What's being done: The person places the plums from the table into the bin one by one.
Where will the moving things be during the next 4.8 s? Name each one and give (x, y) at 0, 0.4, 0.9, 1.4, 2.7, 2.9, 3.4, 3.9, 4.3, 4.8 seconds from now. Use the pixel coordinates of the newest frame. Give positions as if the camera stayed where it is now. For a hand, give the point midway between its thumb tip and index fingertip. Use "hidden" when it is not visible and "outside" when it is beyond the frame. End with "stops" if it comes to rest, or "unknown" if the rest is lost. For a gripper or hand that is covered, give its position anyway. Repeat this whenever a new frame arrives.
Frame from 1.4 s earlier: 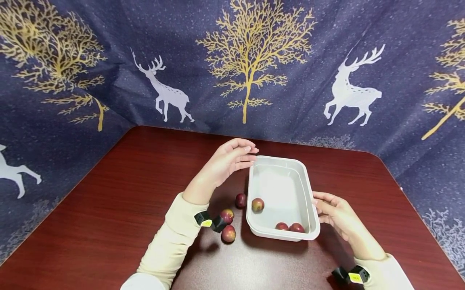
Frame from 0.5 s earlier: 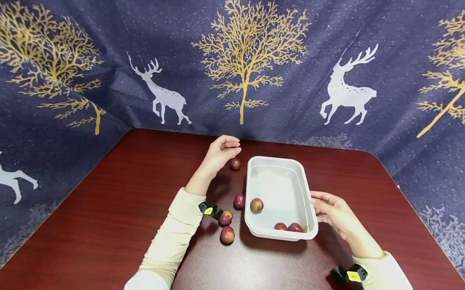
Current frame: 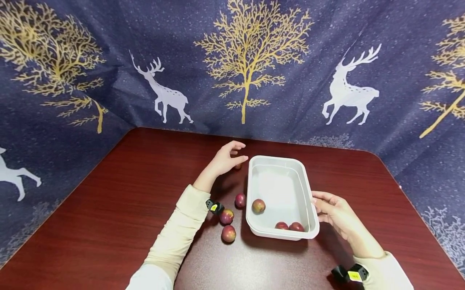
red-yellow plum: (237, 165) (237, 165) (237, 165) (237, 164) (232, 163) (232, 162) (238, 161) (249, 163) (254, 166) (262, 172)
left hand: (244, 152) (244, 155) (242, 164) (240, 166) (237, 165) (236, 163) (241, 158) (251, 158) (256, 162) (264, 168)

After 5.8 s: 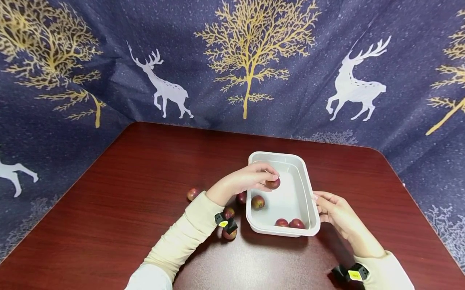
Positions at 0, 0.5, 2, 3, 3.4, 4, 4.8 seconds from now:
red-yellow plum: (272, 182) (283, 193) hidden (286, 176) stops
left hand: (277, 179) (287, 191) (290, 191) (263, 161) (249, 167) (242, 184) (247, 197)

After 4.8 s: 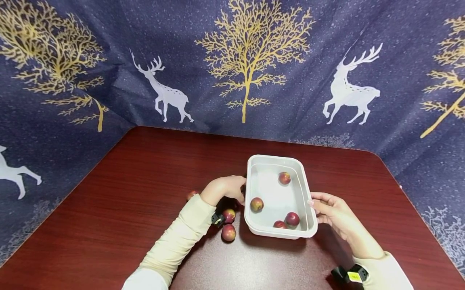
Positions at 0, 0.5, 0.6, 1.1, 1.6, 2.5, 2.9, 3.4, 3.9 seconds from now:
dark red plum: (241, 193) (242, 190) (242, 190) (241, 186) (240, 177) (242, 171) (248, 171) (263, 181) (273, 191)
left hand: (245, 199) (244, 198) (244, 198) (242, 192) (242, 181) (242, 170) (250, 170) (264, 180) (276, 191)

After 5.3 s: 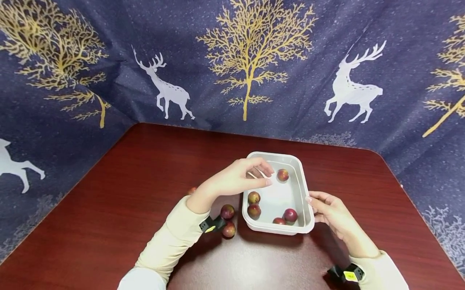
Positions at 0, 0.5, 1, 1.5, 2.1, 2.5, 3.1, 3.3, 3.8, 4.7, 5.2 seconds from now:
red-yellow plum: (229, 230) (229, 230) (229, 230) (229, 230) (228, 230) (228, 234) (228, 235) (228, 237) (230, 239) (215, 242) (207, 244)
left hand: (270, 180) (261, 196) (243, 208) (234, 222) (233, 236) (231, 238) (230, 241) (230, 242) (233, 243) (212, 251) (204, 249)

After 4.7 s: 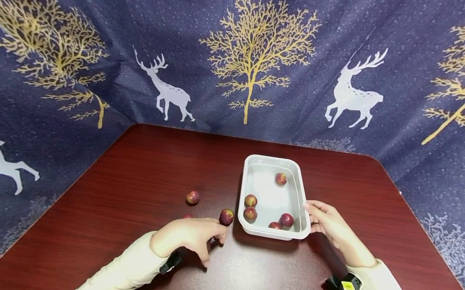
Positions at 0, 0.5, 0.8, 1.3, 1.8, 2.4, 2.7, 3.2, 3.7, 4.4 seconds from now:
red-yellow plum: (215, 247) (207, 249) (207, 249) (212, 249) (222, 228) (230, 210) (238, 203) (256, 198) (271, 193) (264, 218)
left hand: (212, 256) (204, 254) (204, 253) (211, 253) (223, 232) (231, 213) (240, 206) (258, 201) (272, 194) (248, 187)

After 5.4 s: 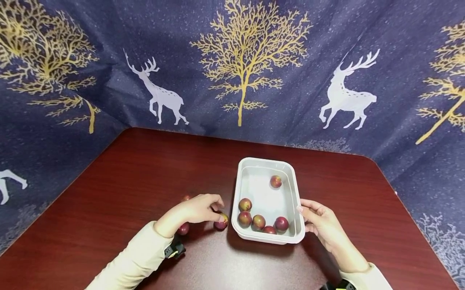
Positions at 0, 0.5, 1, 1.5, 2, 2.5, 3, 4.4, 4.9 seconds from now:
purple-yellow plum: (221, 222) (221, 221) (221, 221) (218, 213) (220, 202) (229, 194) (246, 186) (269, 208) (269, 207)
left hand: (222, 215) (223, 221) (224, 223) (220, 215) (222, 203) (230, 194) (247, 185) (271, 208) (270, 208)

